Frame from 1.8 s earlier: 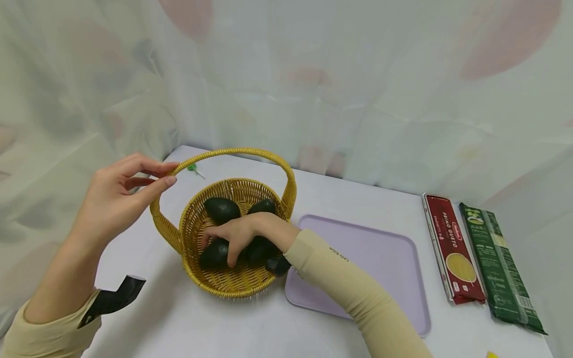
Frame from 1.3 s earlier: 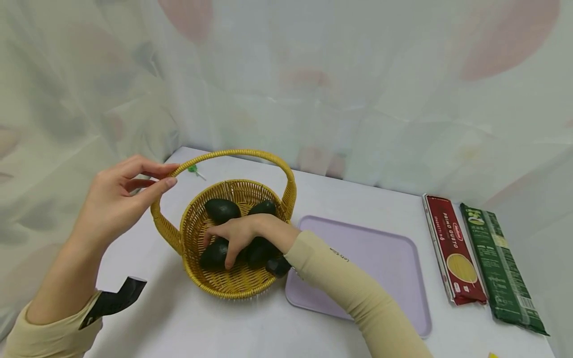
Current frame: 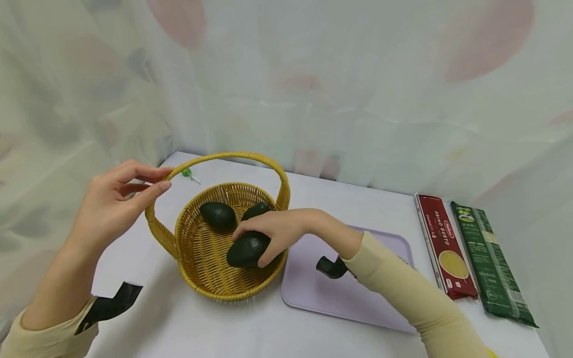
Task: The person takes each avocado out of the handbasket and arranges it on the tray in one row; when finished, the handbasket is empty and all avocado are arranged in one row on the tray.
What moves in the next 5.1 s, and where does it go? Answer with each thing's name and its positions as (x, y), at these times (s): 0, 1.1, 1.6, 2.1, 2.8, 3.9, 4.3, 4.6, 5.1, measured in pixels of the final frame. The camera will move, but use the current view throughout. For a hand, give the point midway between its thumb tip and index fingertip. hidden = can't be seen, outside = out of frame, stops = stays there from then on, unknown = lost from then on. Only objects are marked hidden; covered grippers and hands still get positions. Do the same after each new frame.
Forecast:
dark green avocado: (248, 251) (310, 254) (313, 257) (309, 257) (307, 254) (303, 257) stops
right hand: (239, 253) (302, 259) (305, 253) (302, 252) (300, 246) (304, 233) (296, 229) (287, 230) (265, 236)

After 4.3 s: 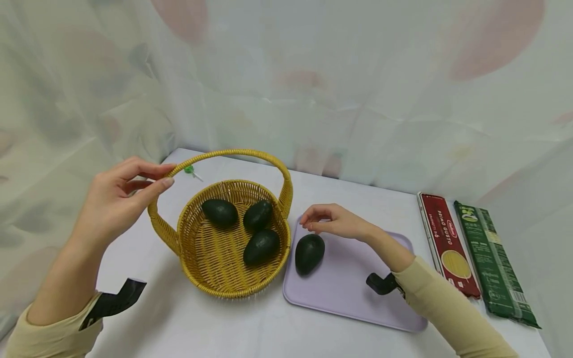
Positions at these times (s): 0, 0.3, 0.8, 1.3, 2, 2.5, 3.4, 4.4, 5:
dark green avocado: (261, 248) (261, 248) (261, 248) (261, 248) (263, 252) (253, 256) (255, 260) (257, 266) (256, 265)
right hand: (298, 227) (289, 228) (267, 234) (254, 239) (244, 242) (239, 244) (239, 250) (239, 267) (237, 266)

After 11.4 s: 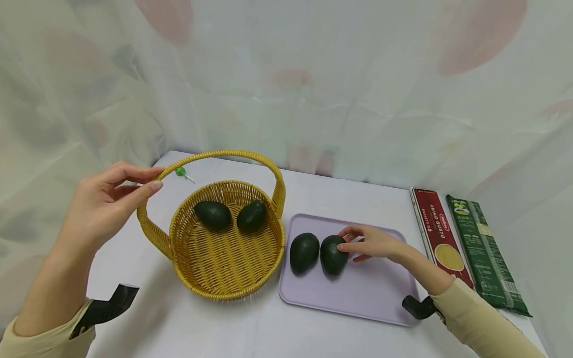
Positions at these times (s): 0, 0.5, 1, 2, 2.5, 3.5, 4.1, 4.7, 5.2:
right hand: (334, 245) (335, 247) (334, 249) (337, 244) (332, 231) (274, 228) (242, 225) (218, 224) (203, 218)

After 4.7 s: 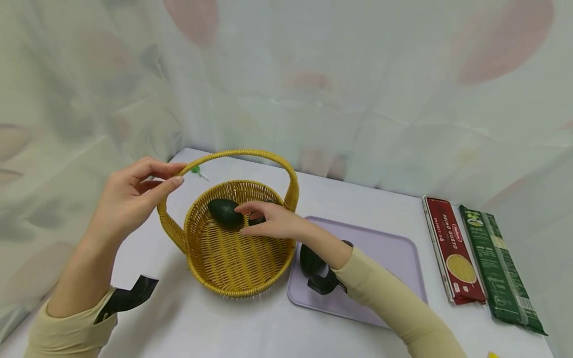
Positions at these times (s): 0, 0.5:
right hand: (231, 222) (216, 215)

